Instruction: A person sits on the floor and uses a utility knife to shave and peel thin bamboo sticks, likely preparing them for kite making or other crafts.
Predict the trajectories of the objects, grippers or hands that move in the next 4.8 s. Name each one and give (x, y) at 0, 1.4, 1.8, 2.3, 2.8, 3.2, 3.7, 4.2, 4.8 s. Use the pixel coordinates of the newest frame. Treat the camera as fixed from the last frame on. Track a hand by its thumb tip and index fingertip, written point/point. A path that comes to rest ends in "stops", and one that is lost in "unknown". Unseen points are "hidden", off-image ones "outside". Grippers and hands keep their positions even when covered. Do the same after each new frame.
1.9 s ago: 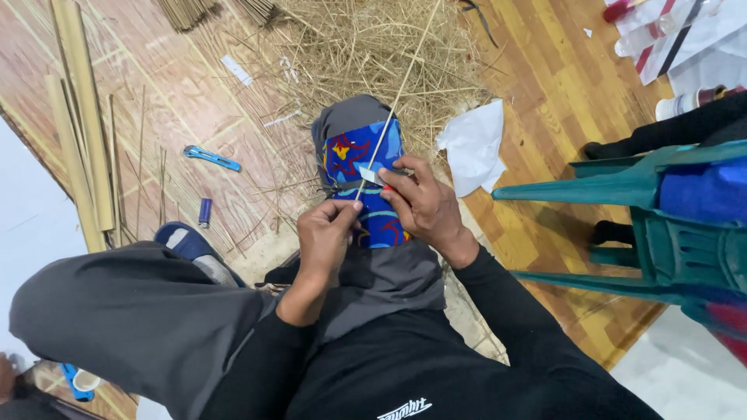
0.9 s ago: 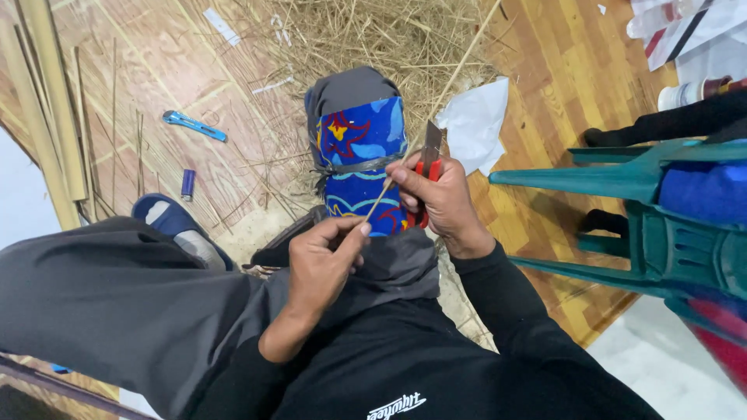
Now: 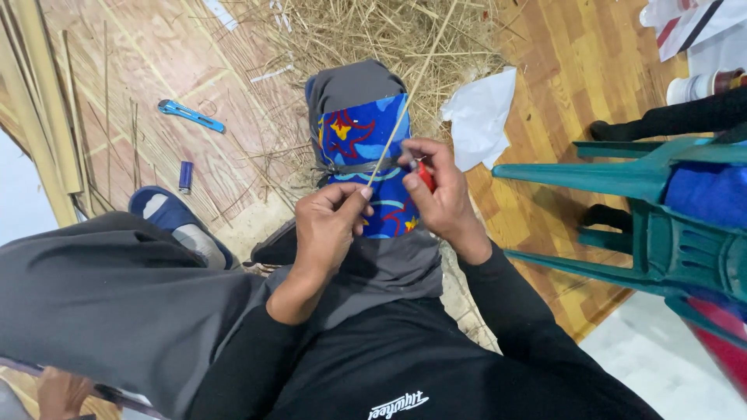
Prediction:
thin bamboo stick: (383, 154) (380, 137) (367, 163) (353, 187) (354, 180) (379, 129) (373, 136) (358, 174) (339, 211)
red utility knife: (424, 175) (395, 178) (396, 175) (396, 173) (395, 173) (392, 176) (388, 180) (393, 173) (393, 170)
left hand: (364, 192)/(370, 191) (356, 183)/(363, 183) (347, 201)/(353, 201) (334, 225)/(340, 225) (335, 216)/(341, 218) (353, 176)/(359, 178) (350, 183)/(357, 185) (339, 209)/(346, 210) (317, 251)/(324, 250)
right hand: (406, 172)/(404, 145) (382, 180)/(379, 158) (381, 177)/(380, 155) (381, 173)/(382, 151) (381, 176)/(381, 152) (379, 180)/(377, 157) (376, 181)/(373, 160) (379, 176)/(378, 154) (380, 171)/(380, 148)

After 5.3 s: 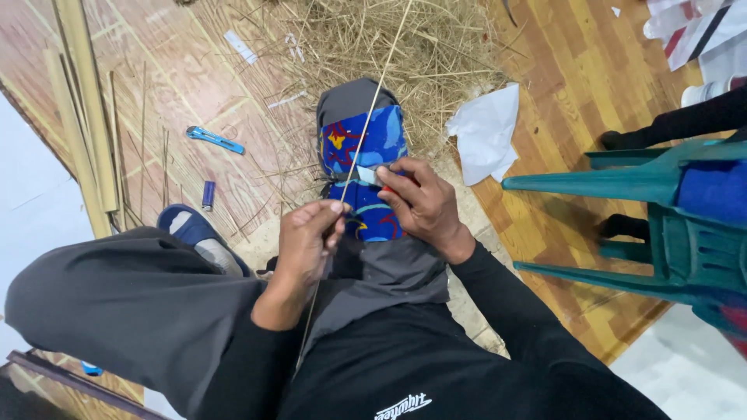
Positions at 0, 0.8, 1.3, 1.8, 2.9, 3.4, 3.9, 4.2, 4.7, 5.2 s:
thin bamboo stick: (355, 163) (375, 151) (352, 200) (375, 150) (342, 224) (339, 216) (375, 146) (368, 167) (351, 202) (336, 234)
red utility knife: (390, 188) (396, 179) (395, 174) (396, 181) (399, 175) (413, 176) (393, 183) (396, 179) stops
left hand: (336, 206)/(344, 206) (353, 195)/(363, 198) (333, 236)/(341, 237) (354, 192)/(363, 195) (322, 260)/(330, 260) (322, 258)/(328, 255) (354, 192)/(362, 194) (347, 206)/(357, 210) (331, 239)/(340, 241) (318, 274)/(327, 274)
right hand: (378, 190)/(377, 168) (378, 185)/(375, 163) (381, 177)/(382, 154) (379, 187)/(376, 165) (380, 181)/(380, 157) (396, 173)/(401, 151) (380, 183)/(379, 163) (380, 181)/(379, 161) (383, 179)/(383, 156) (385, 176)/(385, 155)

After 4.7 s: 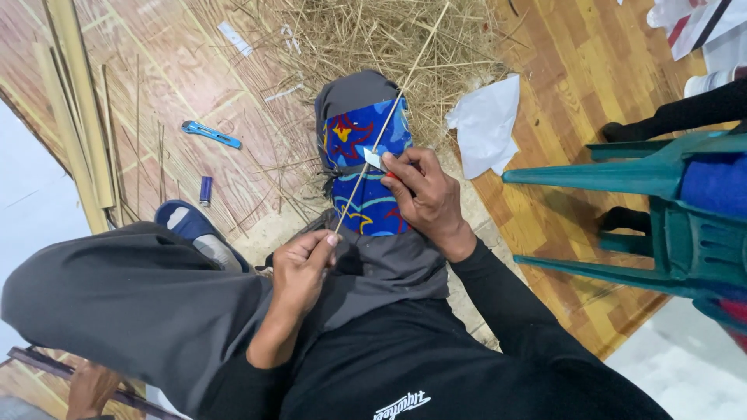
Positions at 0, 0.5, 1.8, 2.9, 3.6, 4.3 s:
thin bamboo stick: (350, 201) (336, 233) (355, 189) (346, 207) (384, 129) (342, 214)
left hand: (330, 239)/(339, 240) (318, 273)/(327, 273) (334, 231)/(343, 233) (326, 244)/(335, 246) (360, 176)/(368, 179) (322, 249)/(329, 249)

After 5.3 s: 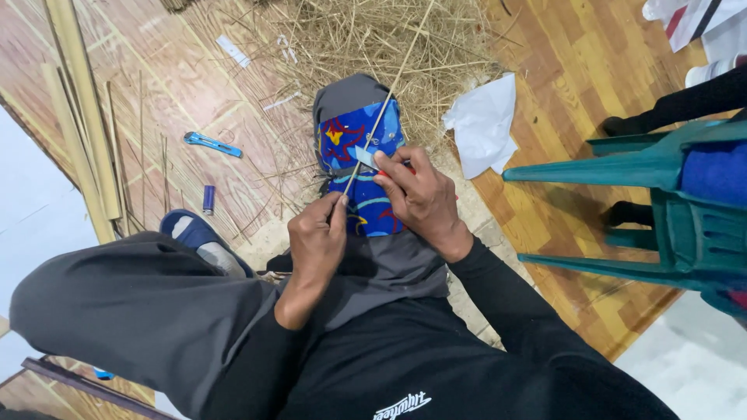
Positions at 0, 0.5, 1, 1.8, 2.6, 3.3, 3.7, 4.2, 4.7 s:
thin bamboo stick: (361, 159) (360, 160) (367, 170) (397, 167) (390, 174) (372, 159) (381, 156) (369, 135) (368, 137)
red utility knife: (390, 173) (389, 175) (420, 172) (426, 170) (414, 180) (424, 164) (405, 161) (389, 184) (388, 184)
left hand: (343, 200)/(345, 194) (341, 201)/(350, 205) (350, 206)/(359, 209) (363, 222)/(369, 224) (358, 232)/(361, 229) (355, 204)/(358, 203) (361, 199)/(364, 198) (348, 180)/(353, 176) (346, 185)/(349, 181)
right hand: (375, 177)/(373, 154) (372, 181)/(371, 159) (404, 171)/(401, 152) (409, 150)/(401, 149) (396, 169)/(389, 165) (397, 160)/(395, 150) (375, 164)/(381, 163) (376, 191)/(367, 172) (372, 192)/(361, 174)

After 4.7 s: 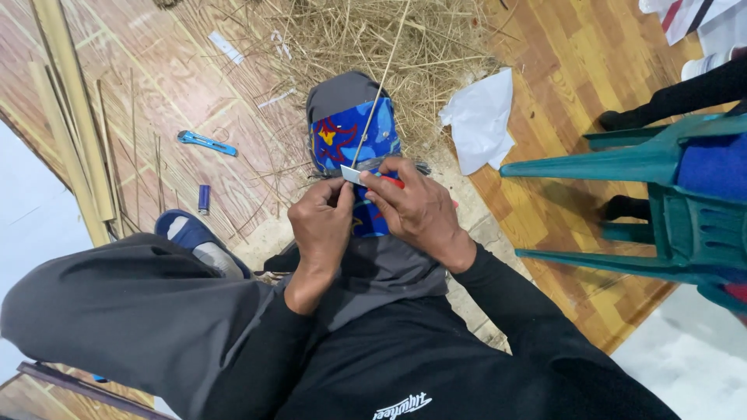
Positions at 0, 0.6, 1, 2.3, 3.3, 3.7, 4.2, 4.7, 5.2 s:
thin bamboo stick: (364, 135) (365, 137) (356, 160) (350, 162) (372, 135) (363, 156) (366, 139) (354, 161) (214, 125)
red utility knife: (385, 183) (384, 181) (385, 180) (397, 175) (388, 182) (389, 176) (385, 183) (389, 171) (317, 144)
left hand: (343, 184)/(345, 180) (345, 189)/(347, 184) (340, 209)/(339, 204) (336, 211)/(339, 207) (351, 183)/(352, 185) (347, 199)/(347, 202) (347, 185)/(350, 188) (333, 207)/(337, 208) (221, 149)/(225, 143)
right hand: (369, 191)/(358, 173) (369, 191)/(358, 171) (368, 190)/(359, 169) (384, 183)/(378, 162) (375, 188)/(364, 173) (375, 183)/(366, 167) (371, 188)/(362, 173) (379, 173)/(372, 153) (287, 155)/(283, 155)

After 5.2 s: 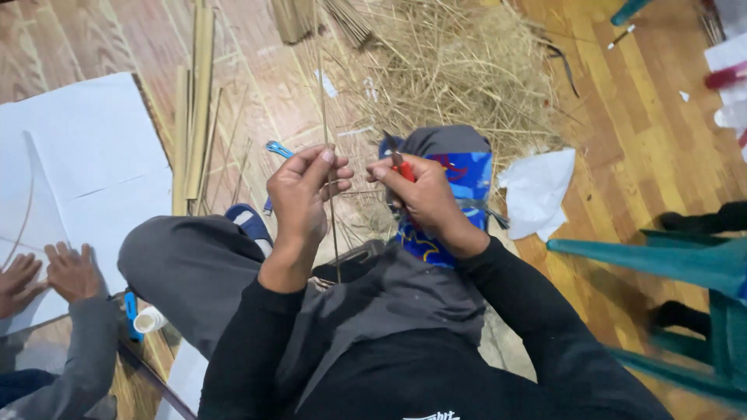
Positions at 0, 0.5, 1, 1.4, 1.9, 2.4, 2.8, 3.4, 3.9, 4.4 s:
thin bamboo stick: (326, 134) (262, 147) (166, 163) (217, 145) (217, 91) (204, 120) (198, 132) (308, 135) (310, 141) (284, 124)
red utility knife: (403, 167) (305, 178) (341, 246) (338, 215) (316, 162) (306, 190) (306, 198) (422, 42) (428, 42) (434, 41)
left hand: (325, 153)/(327, 151) (242, 115)/(244, 113) outside (122, 58)/(135, 55) (220, 90)/(220, 79) (158, 74)/(156, 61) (126, 65)/(129, 57) (295, 169)/(298, 161) (292, 175)/(299, 168) (262, 152)/(266, 141)
right hand: (376, 169)/(373, 169) (278, 189)/(283, 188) (325, 264)/(329, 266) (319, 230)/(321, 232) (293, 172)/(296, 170) (294, 208)/(296, 204) (291, 217)/(290, 211) outside (399, 13)/(404, 5) (422, 5)/outside

